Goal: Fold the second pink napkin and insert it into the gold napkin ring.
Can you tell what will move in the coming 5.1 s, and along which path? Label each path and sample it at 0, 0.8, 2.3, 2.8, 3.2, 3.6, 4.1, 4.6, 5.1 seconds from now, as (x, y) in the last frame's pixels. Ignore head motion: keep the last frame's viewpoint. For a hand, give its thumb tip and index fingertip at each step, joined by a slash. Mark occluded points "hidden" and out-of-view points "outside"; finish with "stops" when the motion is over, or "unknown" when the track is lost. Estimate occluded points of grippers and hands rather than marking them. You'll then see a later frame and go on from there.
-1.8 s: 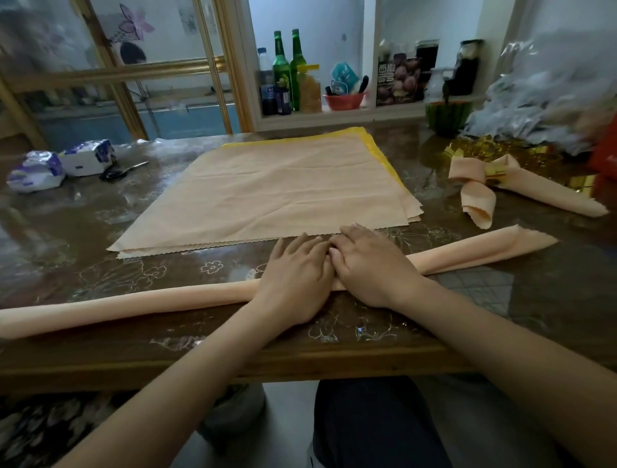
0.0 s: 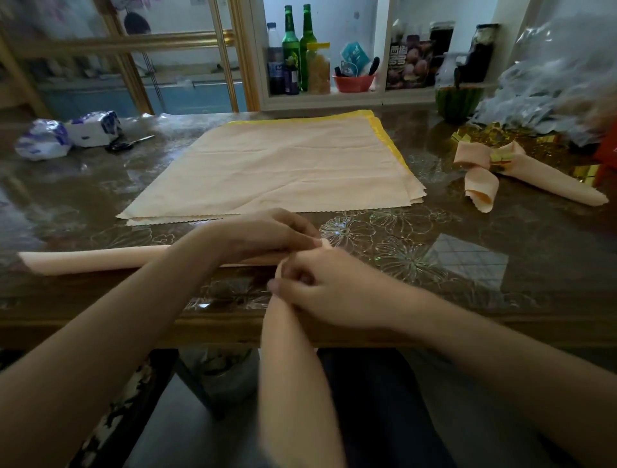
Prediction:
pink cloth napkin: (294, 259) (281, 255) (339, 195) (345, 206) (338, 207) (331, 215) (344, 212) (345, 215) (363, 177)
left hand: (313, 248)/(322, 248) (247, 249)/(241, 253) (315, 170)/(316, 177) (356, 194)/(338, 199) (357, 234)/(357, 206) unknown
right hand: (268, 276)/(287, 292) (299, 257)/(297, 243) (351, 194)/(353, 188) (351, 195)/(355, 186) (350, 193)/(350, 186) (352, 192)/(355, 185) (355, 192)/(355, 186) (361, 186)/(357, 176) (510, 128)/(494, 125)

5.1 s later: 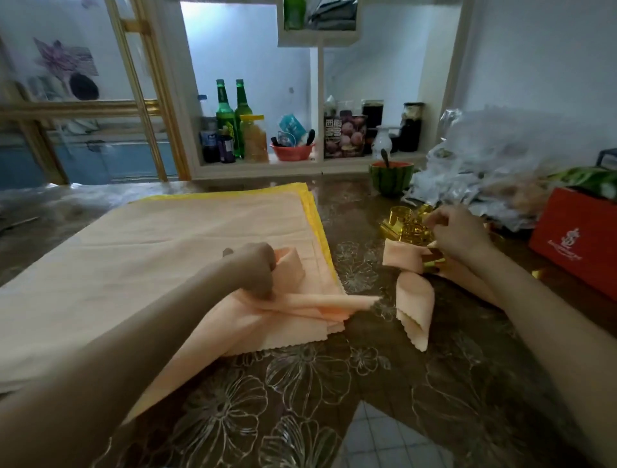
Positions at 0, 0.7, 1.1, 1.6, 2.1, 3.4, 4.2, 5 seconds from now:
pink cloth napkin: (272, 290) (264, 287) (268, 288) (266, 289) (272, 282) (269, 289) (266, 315) (252, 311)
gold napkin ring: hidden (370, 228) (313, 304) (320, 299) (311, 288) (284, 286) (274, 304) (256, 299)
left hand: (274, 288)/(268, 281) (300, 307)/(316, 294) (308, 298)/(315, 296) (323, 317)/(325, 278) (324, 305)/(323, 268) (299, 251)/(284, 237) (264, 294)/(271, 287) (265, 315)/(259, 282)
right hand: (439, 223)/(423, 218) (373, 231)/(363, 224) (319, 282)/(308, 284) (317, 301)/(298, 262) (312, 290)/(315, 256) (286, 282)/(286, 290) (279, 300)/(263, 309) (286, 277)/(270, 280)

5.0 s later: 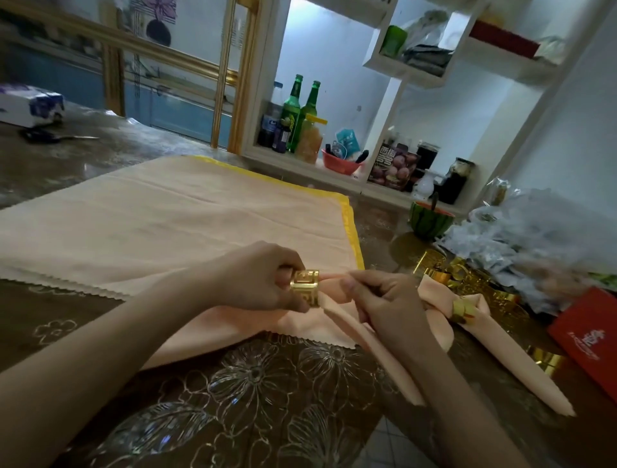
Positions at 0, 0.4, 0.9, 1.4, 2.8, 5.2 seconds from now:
pink cloth napkin: (301, 297) (307, 285) (340, 264) (332, 265) (333, 274) (324, 267)
gold napkin ring: (305, 288) (305, 275) (353, 255) (338, 257) (337, 264) (326, 261)
left hand: (312, 305)/(310, 273) (310, 290)/(317, 246) (332, 252)/(327, 251) (341, 259)/(328, 260) (338, 243)/(333, 275) unknown
right hand: (343, 277)/(331, 275) (345, 265)/(337, 268) (377, 246)/(353, 258) (356, 252)/(337, 262) (349, 268)/(344, 266) (316, 279)/(318, 279)

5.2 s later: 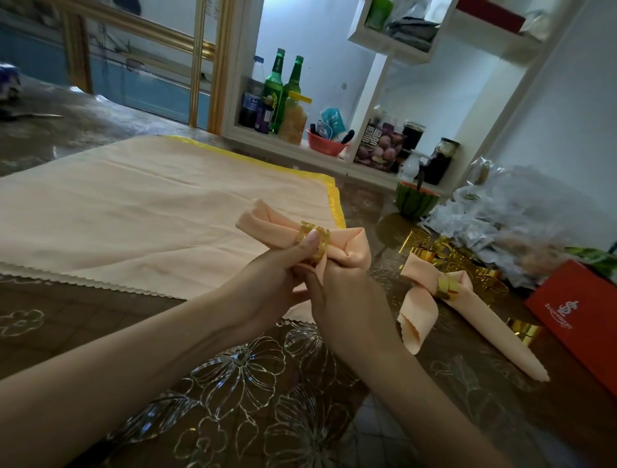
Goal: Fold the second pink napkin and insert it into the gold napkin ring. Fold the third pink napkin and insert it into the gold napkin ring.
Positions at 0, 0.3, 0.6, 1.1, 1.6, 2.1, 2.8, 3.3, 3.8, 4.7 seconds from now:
pink cloth napkin: (310, 246) (322, 237) (304, 229) (297, 231) (295, 233) (305, 241) (355, 270) (453, 329) (458, 319) (458, 319)
gold napkin ring: (312, 240) (326, 232) (304, 222) (296, 217) (299, 222) (311, 233) (372, 262) (484, 330) (489, 336) (489, 336)
pink cloth napkin: (175, 212) (175, 212) (175, 212) (175, 212) (175, 212) (175, 212) (175, 212) (175, 212) (175, 212) (206, 214)
right hand: (302, 259)/(305, 259) (314, 257)/(323, 260) (295, 246)/(301, 237) (328, 260)/(322, 258) (336, 249)/(328, 244) (351, 230)/(327, 244) (408, 259)/(400, 257) (508, 318)/(505, 331) (571, 340)/(554, 336) (327, 288)/(316, 240)

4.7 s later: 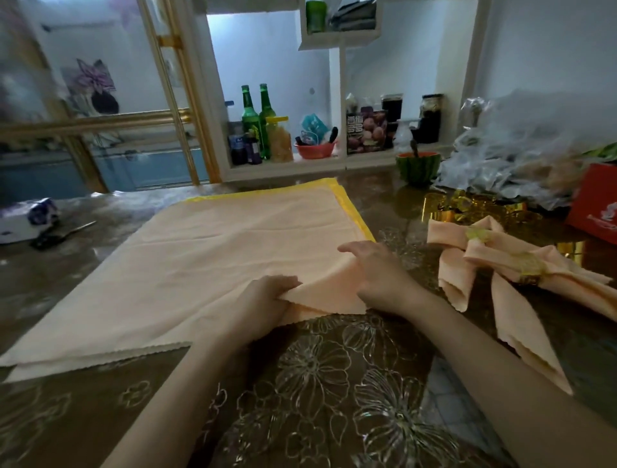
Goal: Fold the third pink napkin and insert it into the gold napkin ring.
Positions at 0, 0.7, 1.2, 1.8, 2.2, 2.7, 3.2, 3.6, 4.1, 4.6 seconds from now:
pink cloth napkin: (236, 261) (206, 334) (247, 341) (261, 305) (258, 308) (261, 322) (260, 322) (253, 318) (233, 321) (215, 317)
right hand: (361, 282)/(336, 243) (348, 328)/(332, 329) (298, 316)/(317, 317) (302, 263)/(322, 240) (324, 269)/(336, 270) (328, 262)/(334, 270) (325, 255)/(337, 262) (325, 255)/(335, 262) (255, 283)/(251, 263) (223, 339)/(225, 290)

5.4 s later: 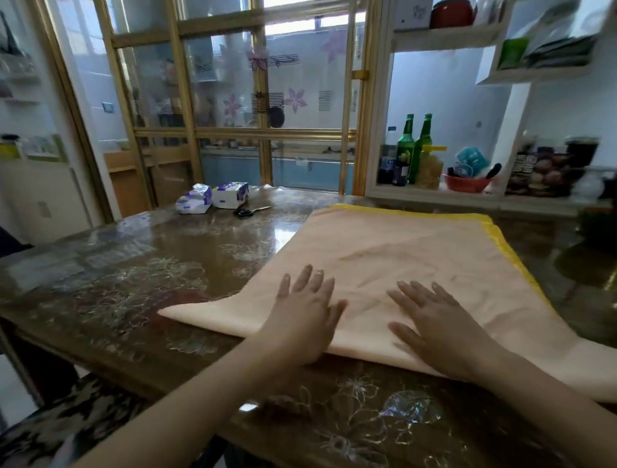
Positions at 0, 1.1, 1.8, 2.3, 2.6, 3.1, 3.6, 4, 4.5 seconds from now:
pink cloth napkin: (371, 309) (396, 315) (391, 296) (395, 301) (395, 311) (386, 319) stops
left hand: (346, 293)/(338, 265) (359, 261)/(352, 256) (370, 248)/(369, 251) (360, 253)/(374, 250) (368, 255)/(378, 258) (381, 257)/(382, 256) (387, 256)/(382, 259) (381, 263)/(383, 259) (381, 258)/(382, 257)
right hand: (384, 319)/(384, 282) (445, 296)/(446, 272) (417, 263)/(429, 266) (428, 260)/(419, 258) (425, 263)/(407, 259) (399, 262)/(396, 251) (401, 263)/(396, 263) (412, 268)/(401, 268) (414, 266)/(410, 262)

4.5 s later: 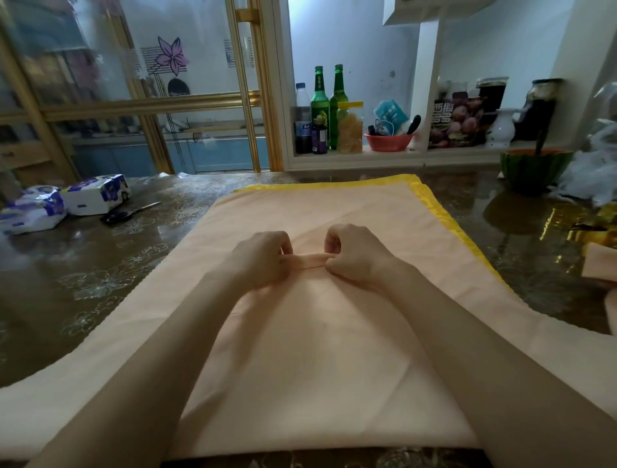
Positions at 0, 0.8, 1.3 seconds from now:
left hand: (289, 257)/(292, 254) (290, 266)/(288, 253) (275, 269)/(283, 264)
right hand: (334, 260)/(326, 256) (314, 267)/(322, 250) (356, 262)/(344, 255)

